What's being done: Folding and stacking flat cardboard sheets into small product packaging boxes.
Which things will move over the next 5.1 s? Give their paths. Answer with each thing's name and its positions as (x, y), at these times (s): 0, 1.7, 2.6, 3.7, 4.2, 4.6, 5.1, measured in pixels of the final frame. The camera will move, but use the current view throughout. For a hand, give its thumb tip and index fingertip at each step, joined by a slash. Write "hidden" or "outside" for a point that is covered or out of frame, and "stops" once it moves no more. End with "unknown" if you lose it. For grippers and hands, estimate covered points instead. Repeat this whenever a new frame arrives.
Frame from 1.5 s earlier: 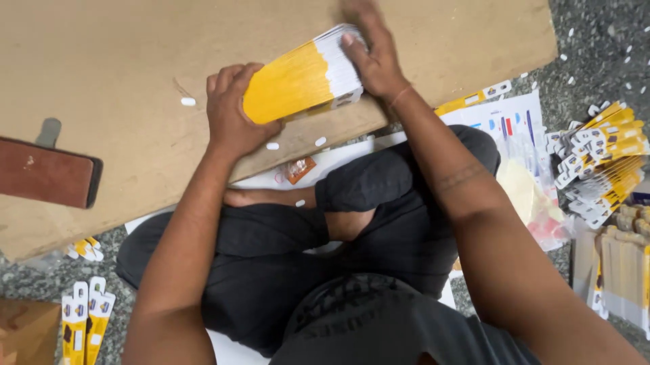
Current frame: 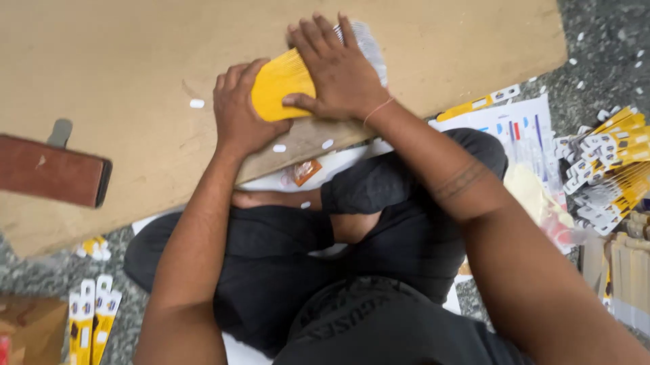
thick stack of yellow and white flat cartons: (310, 73) hidden (328, 86) hidden hidden hidden (289, 74)
left hand: (285, 114)/(265, 56) outside outside outside outside (13, 356)/outside outside

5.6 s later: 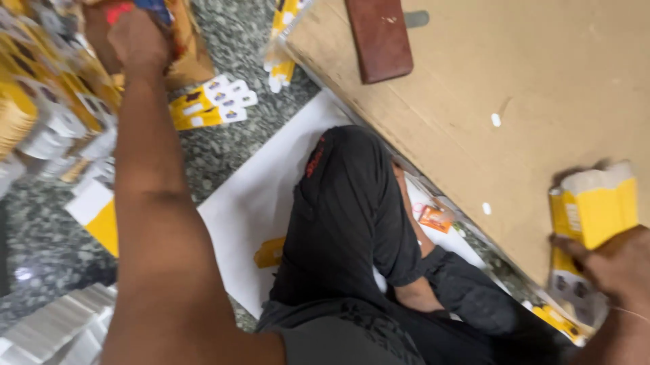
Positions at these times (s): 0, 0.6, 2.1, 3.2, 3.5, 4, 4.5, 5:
thick stack of yellow and white flat cartons: (593, 233) (614, 229) (531, 245) (534, 249) (518, 247) (526, 251) (527, 253) (530, 262)
thin yellow rubber band: hidden hidden hidden (488, 181) (511, 160) (486, 264) (552, 268) (528, 275)
left hand: (162, 28)/(153, 24) (127, 2)/outside (479, 212)/(475, 213) (486, 126)/(486, 134) (518, 142)/(522, 112) (455, 315)/(502, 249) (518, 310)/(553, 259) (508, 315)/(525, 265)
right hand: (564, 242)/(584, 232) (561, 246)/(598, 226) (521, 277)/(504, 238) (532, 295)/(516, 237) (518, 285)/(506, 228) (544, 265)/(536, 239) (514, 250)/(552, 247) (530, 254)/(544, 250)

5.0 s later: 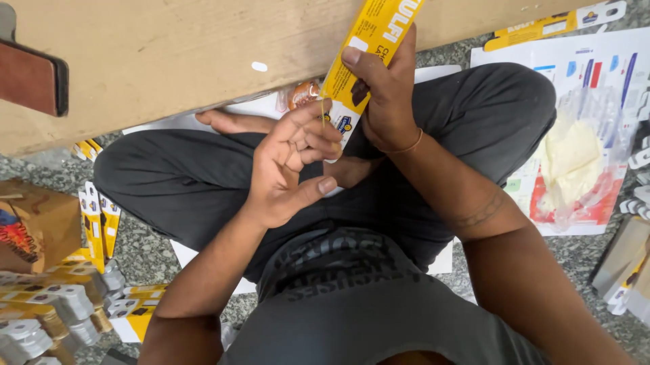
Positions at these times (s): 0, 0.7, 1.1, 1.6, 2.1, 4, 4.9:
thick stack of yellow and white flat cartons: (371, 56) (287, 111) (297, 124) (306, 101) (305, 61) (308, 6) (316, 142)
thin yellow rubber band: (323, 117) (215, 71) (229, 99) (262, 61) hidden hidden hidden
left hand: (335, 182)/(322, 103) (250, 107)/(221, 84) (254, 190)/(238, 124) (278, 137)/(264, 122) (255, 139)/(233, 93) (303, 53)/outside (319, 149)/(278, 112)
right hand: (353, 56)/(374, 21) (303, 183)/(293, 92) (304, 166)/(306, 90) (315, 125)/(330, 68) (332, 92)/(344, 20) (333, 55)/outside (336, 168)/(322, 157)

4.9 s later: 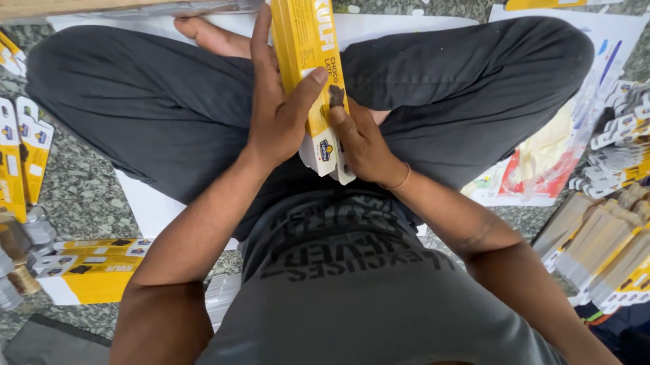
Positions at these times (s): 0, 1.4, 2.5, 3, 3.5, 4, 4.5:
thick stack of yellow and white flat cartons: (313, 71) (295, 85) (372, 19) outside outside outside outside
left hand: (317, 81)/(265, 21) (289, 89)/(307, 59) (264, 81)/(279, 22) (74, 161)/(79, 157) (156, 183)/(152, 177) (199, 154)/(200, 151) (338, 163)/(346, 146)
right hand: (338, 109)/(313, 94) (368, 113)/(326, 108) (363, 105)/(408, 23) unknown

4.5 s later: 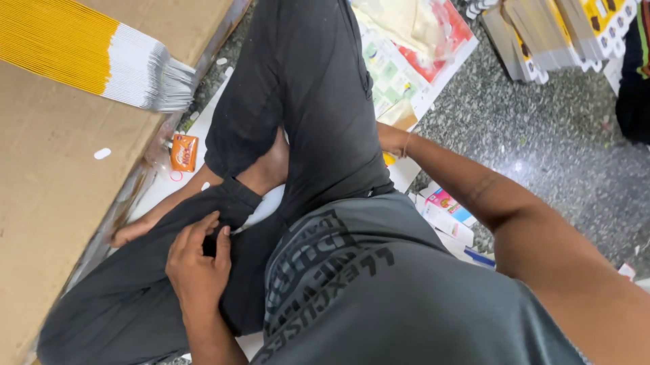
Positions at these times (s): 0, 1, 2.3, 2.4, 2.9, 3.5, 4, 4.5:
thick stack of yellow and white flat cartons: (81, 51) (81, 51) (81, 51) (81, 51) (81, 51) (98, 98) (53, 169) (174, 195)
small bunch of yellow and white flat cartons: (389, 158) hidden (205, 207) (181, 241) (259, 329) (226, 339) stops
left hand: (224, 226)/(215, 213) (254, 217)/(246, 202) (249, 215)/(208, 196) (221, 246)/(190, 234) (219, 313)/(205, 307) outside/(121, 361) (105, 175)/outside (218, 238)/(153, 202)
right hand: (355, 138)/(345, 128) (337, 129)/(326, 102) (223, 215)/(208, 191) (208, 238)/(196, 221) (169, 124)/(127, 56) (185, 176)/(145, 112) (221, 217)/(209, 209) (238, 200)/(204, 178)

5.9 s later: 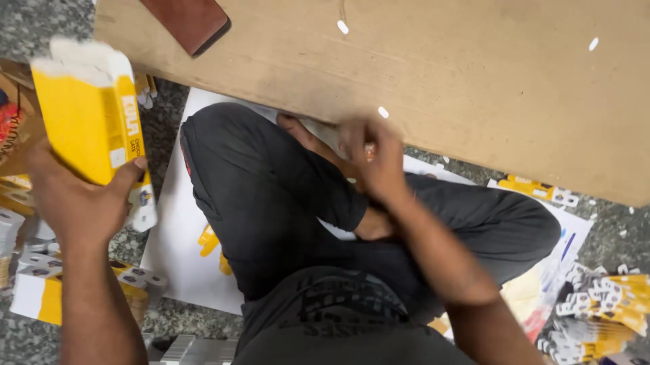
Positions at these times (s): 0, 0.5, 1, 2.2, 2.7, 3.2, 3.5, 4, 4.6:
thick stack of yellow and white flat cartons: (93, 127) (126, 155) (139, 168) stops
small bunch of yellow and white flat cartons: (209, 241) (209, 241) (225, 250) (330, 63) (454, 106) (477, 59) (453, 55) (451, 61) (432, 84)
bundle of yellow and white flat cartons: hidden hidden hidden (409, 89) (419, 101) (448, 44) (437, 42) (446, 44) (437, 62)
left hand: (140, 167)/(78, 148) (161, 177)/(103, 168) (242, 218)/(240, 192) (300, 108)/(277, 47) (411, 138)/(417, 112) (402, 107)/(428, 72) (408, 108)/(430, 27) (409, 106)/(425, 26) (397, 115)/(423, 35)

